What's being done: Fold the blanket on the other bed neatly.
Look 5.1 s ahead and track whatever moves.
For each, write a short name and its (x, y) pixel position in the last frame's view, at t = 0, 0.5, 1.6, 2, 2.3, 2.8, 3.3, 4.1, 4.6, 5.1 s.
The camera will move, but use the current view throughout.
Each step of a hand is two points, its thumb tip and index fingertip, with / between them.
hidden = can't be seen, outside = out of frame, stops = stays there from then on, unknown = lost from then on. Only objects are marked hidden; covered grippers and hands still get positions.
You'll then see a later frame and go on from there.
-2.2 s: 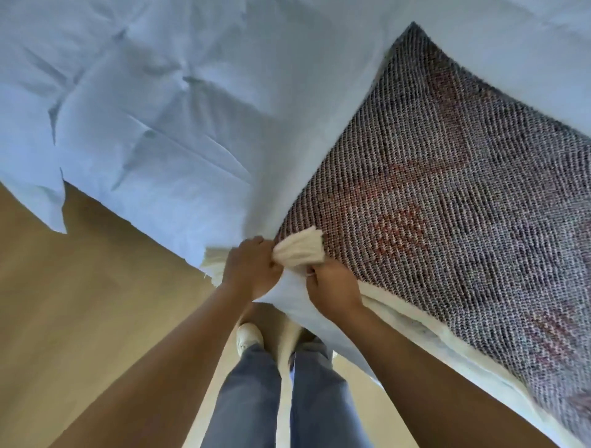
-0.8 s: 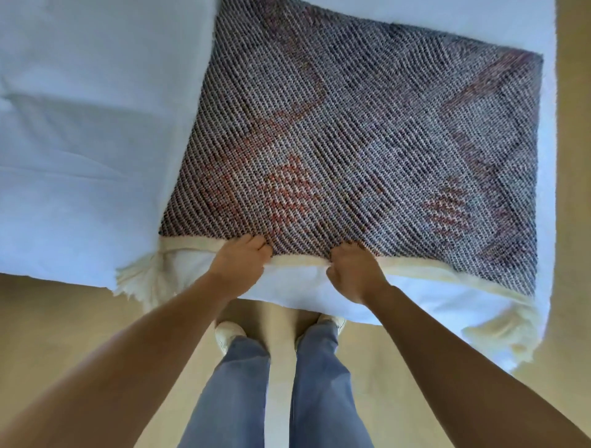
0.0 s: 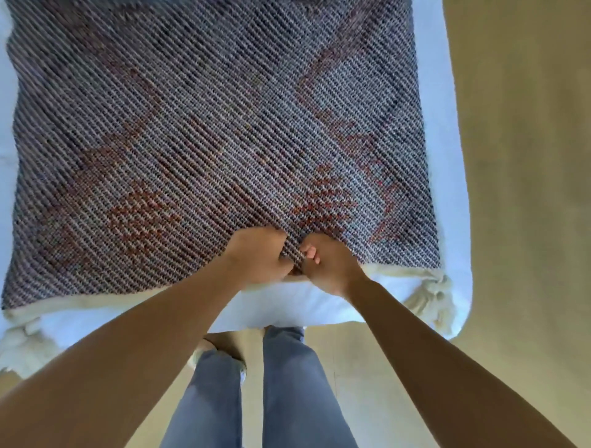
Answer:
patterned knit blanket with tassels: (226, 143) (285, 112) (101, 154) (84, 160) (55, 161) (71, 157) (120, 128) (118, 120) (134, 134) (125, 132)
left hand: (288, 256)/(277, 249) (423, 157)/(396, 144) (34, 149)/(39, 153) (46, 207)/(50, 215) (21, 203)/(20, 208) (34, 214)/(21, 222) (48, 81)/(66, 101) (48, 13)/outside (83, 51)/(46, 25) (90, 141)/(57, 115)
right hand: (307, 259)/(302, 254) (410, 198)/(427, 210) (20, 249)/(38, 252) (23, 268)/(49, 257) outside (6, 266)/(13, 260) (67, 122)/(76, 122) (69, 45)/(75, 16) (138, 27)/outside (153, 138)/(174, 107)

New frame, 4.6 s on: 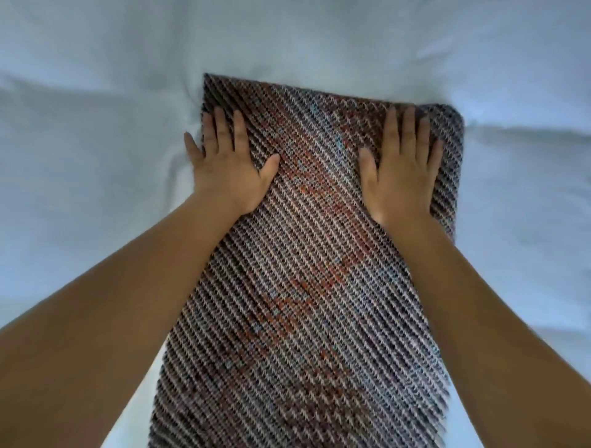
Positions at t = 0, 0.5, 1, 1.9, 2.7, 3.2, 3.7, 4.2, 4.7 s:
patterned knit blanket with tassels: (314, 268) (316, 277) (313, 279) (320, 247) (319, 400) outside (308, 433) (308, 423) (308, 408)
left hand: (273, 151)/(232, 107) (272, 282)/(234, 237) (265, 413)/(237, 347) (306, 136)/(273, 89) (198, 217)/(110, 180) outside (297, 437)/(287, 374) (279, 418)/(241, 371) (212, 420)/(176, 378)
right hand: (362, 144)/(393, 105) (352, 293)/(381, 253) (333, 413)/(357, 364) (347, 152)/(372, 95) (531, 257)/outside outside outside/(326, 385) (321, 419)/(350, 366) (393, 418)/(455, 376)

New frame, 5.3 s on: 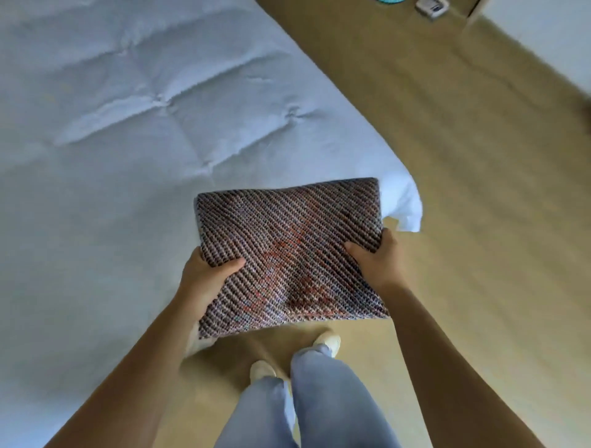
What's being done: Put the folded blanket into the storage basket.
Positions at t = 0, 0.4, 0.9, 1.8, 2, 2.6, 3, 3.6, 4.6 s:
patterned knit blanket with tassels: (293, 256) outside outside outside outside outside outside outside outside
left hand: (248, 258)/(227, 245) (563, 324)/(547, 296) outside outside outside outside outside outside outside
right hand: (346, 241)/(363, 234) outside outside outside outside outside outside outside outside

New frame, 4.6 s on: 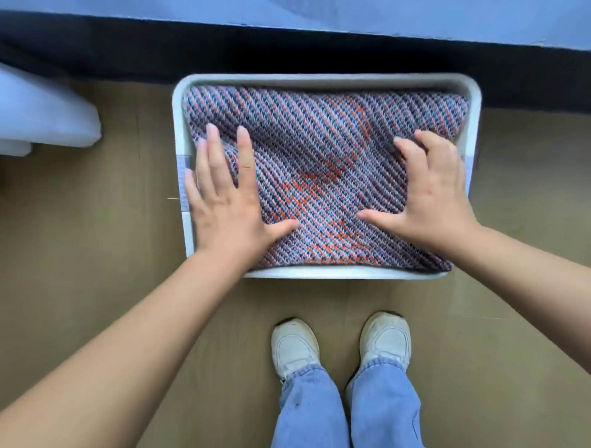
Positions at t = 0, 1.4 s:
left hand: (303, 224)/(241, 127) (277, 236)/(252, 190)
right hand: (357, 214)/(395, 136) (353, 242)/(373, 198)

